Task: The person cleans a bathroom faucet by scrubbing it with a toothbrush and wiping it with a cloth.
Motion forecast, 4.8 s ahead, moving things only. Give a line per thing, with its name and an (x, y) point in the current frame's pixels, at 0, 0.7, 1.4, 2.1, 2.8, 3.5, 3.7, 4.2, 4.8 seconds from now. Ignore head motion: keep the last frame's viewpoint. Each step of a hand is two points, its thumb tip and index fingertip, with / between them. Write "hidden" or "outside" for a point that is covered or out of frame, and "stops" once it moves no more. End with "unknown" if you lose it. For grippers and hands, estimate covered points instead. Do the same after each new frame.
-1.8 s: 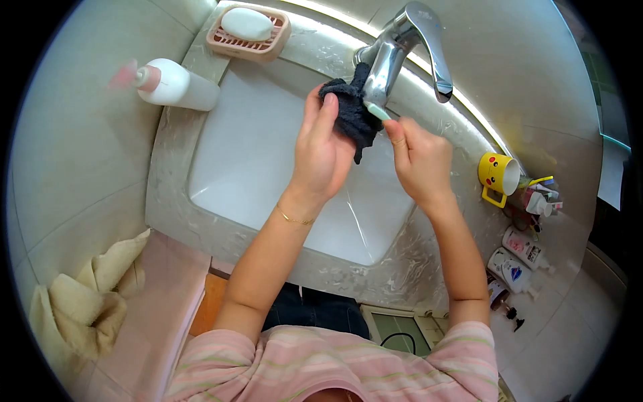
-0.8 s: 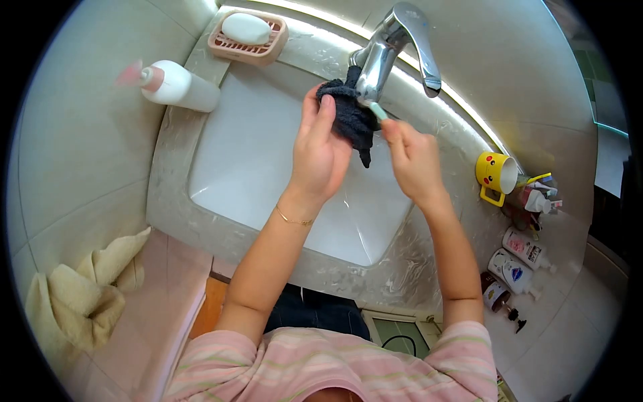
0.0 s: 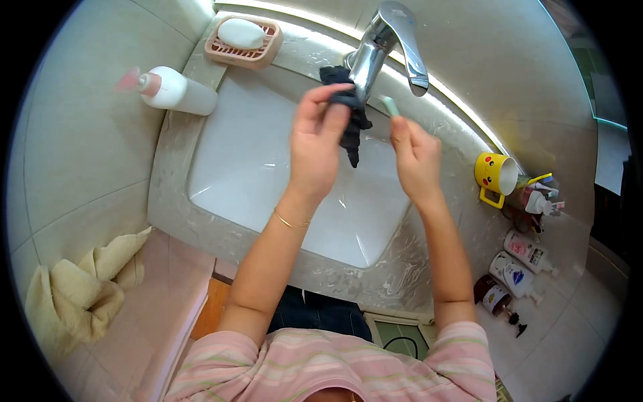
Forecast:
dark cleaning cloth: (348, 113) (351, 131) (343, 135) (332, 129) (326, 97) (298, 126) (289, 129) (275, 128) (275, 128)
pale green toothbrush: (409, 136) (424, 102) (369, 155) (361, 153) (391, 130) (401, 126) (394, 139) (312, 154) (171, 121)
left hand: (333, 100)/(336, 85) (315, 91)/(331, 89) (318, 85)/(340, 95) (320, 79)/(335, 92) (412, 43)/(369, 71) (304, 140)/(297, 129) (287, 151)/(277, 137) (163, 104)/(159, 100) (148, 66)/(135, 76)
right hand: (388, 119)/(388, 143) (425, 72)/(409, 98) (361, 133)/(353, 156) (357, 120)/(360, 160) (366, 106)/(376, 124) (372, 104)/(382, 125) (363, 110)/(381, 131) (308, 122)/(311, 140) (171, 80)/(169, 89)

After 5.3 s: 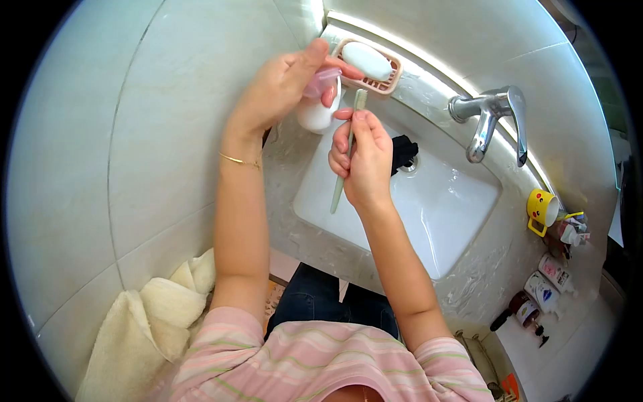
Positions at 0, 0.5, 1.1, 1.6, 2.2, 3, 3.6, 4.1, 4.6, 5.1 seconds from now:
pale green toothbrush: (349, 151) (338, 130) (351, 127) (481, 199) (498, 182) (499, 187) (489, 185) (501, 186) (502, 182) (498, 189)
white soap bottle with pink pump: (318, 105) (310, 104) (316, 97) (355, 120) (392, 135) (420, 157) stops
left hand: (337, 53)/(353, 79) (321, 45)/(320, 63) (307, 49)/(315, 70) (377, 116)/(362, 112) (410, 139)/(397, 131) (470, 153)/(469, 132) (471, 153)/(467, 133) (481, 150)/(473, 127) (483, 147)/(471, 124) (483, 155)/(471, 133)
right hand: (358, 112)/(340, 116) (339, 89)/(322, 98) (359, 90)/(334, 99) (483, 180)/(473, 179) (487, 164)/(488, 165) (485, 173)/(486, 172) (476, 175)/(477, 175) (488, 165)/(490, 166) (486, 164)/(488, 164) (483, 174)/(486, 173)

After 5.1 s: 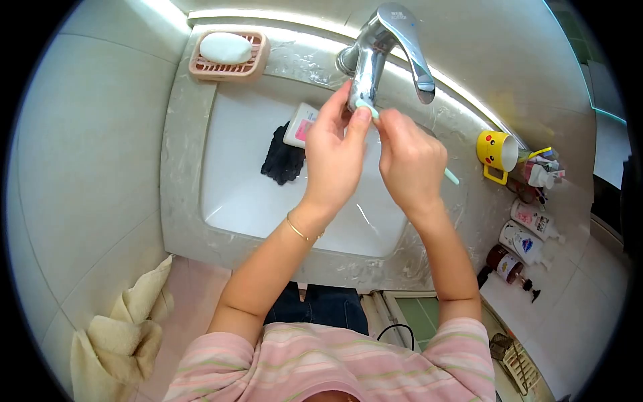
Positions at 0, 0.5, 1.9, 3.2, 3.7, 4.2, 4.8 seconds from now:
pale green toothbrush: (408, 142) (396, 150) (400, 143) (393, 145) (381, 152) (379, 142) (410, 137)
left hand: (368, 104)/(353, 83) (341, 102)/(348, 88) (329, 105)/(358, 95) (346, 102)/(364, 92) (346, 99)/(366, 90) (346, 101)/(367, 90) (346, 115)/(349, 91)
right hand: (382, 129)/(383, 126) (370, 140)/(373, 141) (372, 131)/(376, 132) (372, 125)/(376, 126) (372, 134)/(363, 145) (373, 123)/(360, 135) (379, 127)/(388, 120)

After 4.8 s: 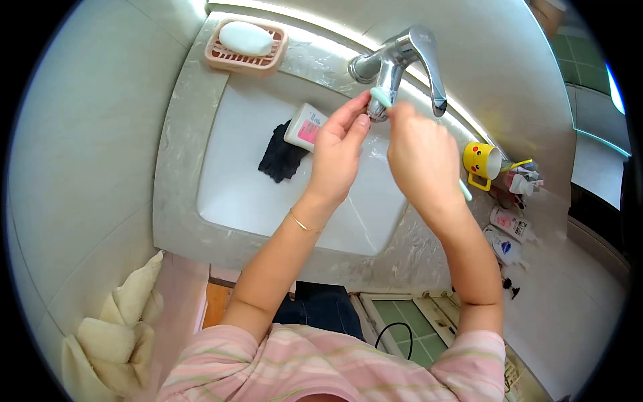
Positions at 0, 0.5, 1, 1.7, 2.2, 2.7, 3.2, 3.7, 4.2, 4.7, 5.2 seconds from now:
pale green toothbrush: (421, 144) (427, 137) (427, 134) (332, 121) (338, 83) (330, 91) (335, 126) (342, 98) (324, 97) (329, 79) (324, 70)
left hand: (367, 119)/(368, 98) (367, 125)/(367, 98) (367, 129)/(367, 102) (342, 87)/(346, 94) (369, 86)/(368, 70) (362, 86)/(367, 74) (365, 108)/(360, 106) (375, 61)/(371, 78) (364, 84)/(356, 102) (375, 78)/(365, 90) (367, 70)/(355, 82)
right hand: (395, 133)/(403, 127) (391, 133)/(403, 122) (390, 135)/(399, 124) (361, 143)/(356, 136) (396, 92)/(371, 93) (399, 93)/(374, 96) (401, 94)/(373, 96) (402, 92)/(372, 93) (401, 89)/(369, 108) (418, 105)/(381, 126) (414, 114)/(379, 132)

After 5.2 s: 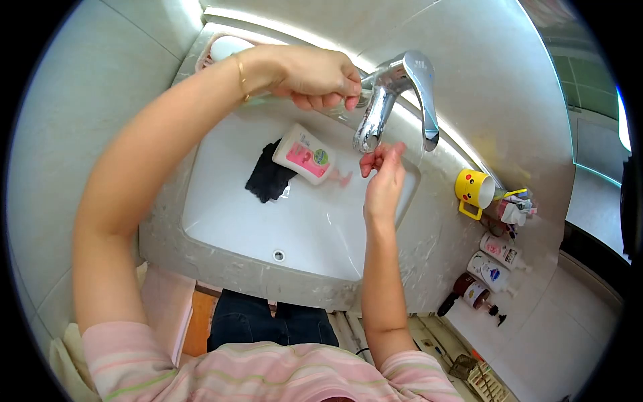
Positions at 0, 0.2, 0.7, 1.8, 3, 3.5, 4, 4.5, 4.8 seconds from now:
pale green toothbrush: (311, 94) (306, 118) (306, 108) (302, 114) (345, 203) (430, 134) (424, 142) (426, 156) (428, 142)
left hand: (357, 96)/(344, 109) (358, 122)/(344, 133) (358, 115)/(343, 127) (356, 113)/(342, 126) (341, 175)/(356, 174) (378, 123)/(361, 132) (377, 128)/(358, 137) (382, 124)/(377, 108) (383, 124)/(375, 99)
right hand: (404, 144)/(366, 161) (399, 148)/(364, 166) (401, 151)/(364, 167) (384, 155)/(352, 174) (350, 189)/(330, 187) (409, 121)/(401, 128) (398, 119)/(407, 135) (409, 147)/(409, 143) (413, 127)/(413, 124)

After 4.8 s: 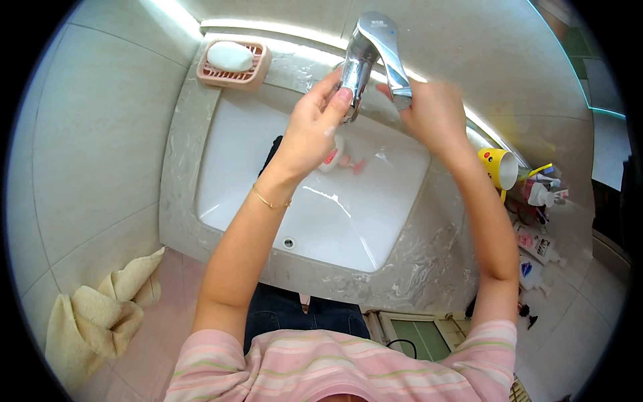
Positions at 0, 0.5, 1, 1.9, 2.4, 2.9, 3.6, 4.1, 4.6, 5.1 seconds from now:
pale green toothbrush: (422, 112) (421, 120) (436, 107) (390, 108) (392, 130) (390, 129) (372, 130) (395, 135) (365, 119) (383, 142)
left hand: (352, 91)/(351, 73) (346, 90)/(352, 82) (352, 89)/(365, 84) (346, 73)/(360, 110) (332, 74)/(349, 121) (326, 100)/(339, 137) (327, 111)/(340, 101) (321, 105)/(337, 95) (309, 95)/(326, 84) (312, 90)/(332, 83)
right hand: (402, 97)/(403, 94) (388, 104)/(400, 103) (405, 94)/(417, 101) (379, 98)/(377, 79) (380, 118)/(372, 99) (374, 129)/(371, 116) (353, 119)/(347, 125) (374, 131)/(370, 127) (357, 119)/(353, 116) (362, 135)/(360, 131)

